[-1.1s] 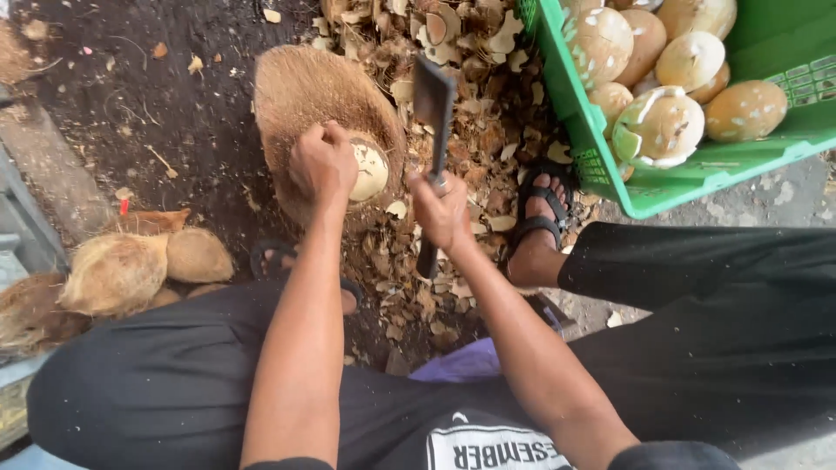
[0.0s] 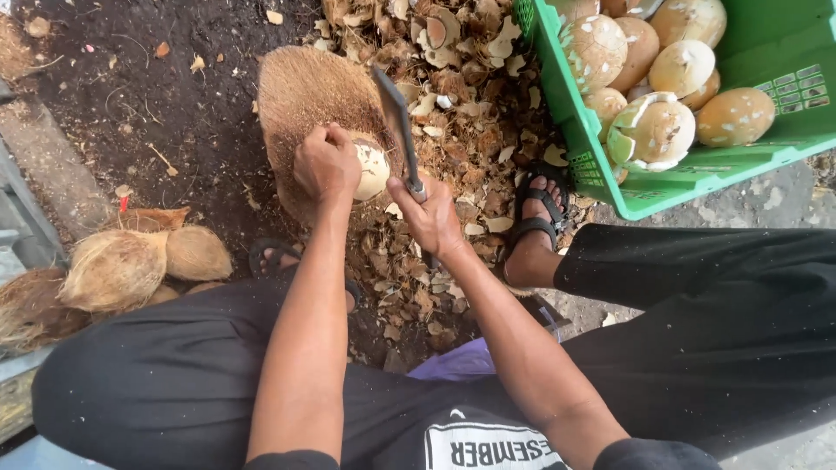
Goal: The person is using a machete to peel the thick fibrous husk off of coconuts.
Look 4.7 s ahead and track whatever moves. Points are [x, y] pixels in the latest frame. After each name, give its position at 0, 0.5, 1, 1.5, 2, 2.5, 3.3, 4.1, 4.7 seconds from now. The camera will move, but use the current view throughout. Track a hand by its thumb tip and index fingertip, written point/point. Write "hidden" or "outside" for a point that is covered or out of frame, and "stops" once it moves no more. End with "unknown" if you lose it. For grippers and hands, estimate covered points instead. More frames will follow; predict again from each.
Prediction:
dark machete with long black handle: [411, 167] [428, 165] [405, 210] [425, 197] [418, 190] [422, 192] [418, 188] [436, 183] [428, 164]
left hand: [334, 129]/[338, 141] [339, 130]/[343, 145] [340, 133]/[342, 147] [370, 146]/[337, 144] [341, 131]/[341, 146] [346, 137]/[349, 147] [343, 136]/[345, 147] [365, 141]/[342, 150] [347, 138]/[336, 145]
right hand: [390, 186]/[401, 212] [399, 188]/[408, 213] [389, 213]/[396, 227] [403, 202]/[410, 211] [402, 195]/[411, 213] [401, 195]/[416, 217] [398, 192]/[412, 215] [417, 181]/[422, 200] [403, 176]/[406, 201]

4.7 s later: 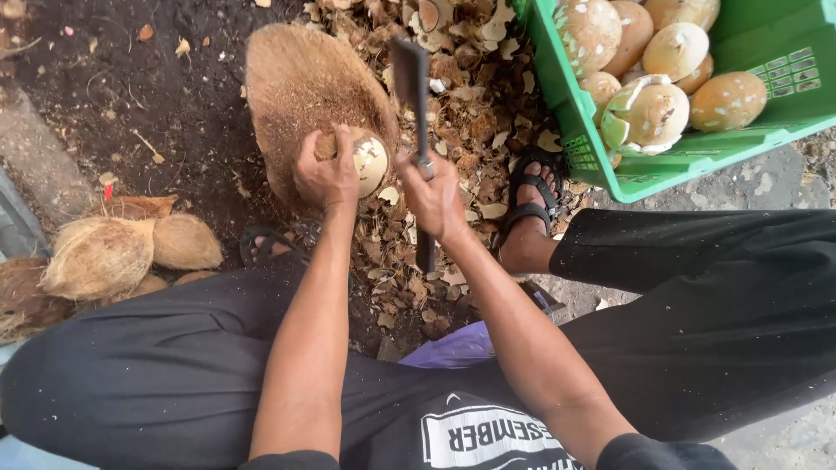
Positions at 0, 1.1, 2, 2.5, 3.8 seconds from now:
dark machete with long black handle: [423, 150] [430, 166] [428, 137] [424, 148] [429, 154]
left hand: [341, 125]/[329, 133] [336, 121]/[332, 140] [331, 116]/[329, 133] stops
right hand: [397, 162]/[401, 187] [408, 168]/[417, 190] [400, 157]/[409, 183] [396, 170]/[398, 189] [406, 155]/[418, 179]

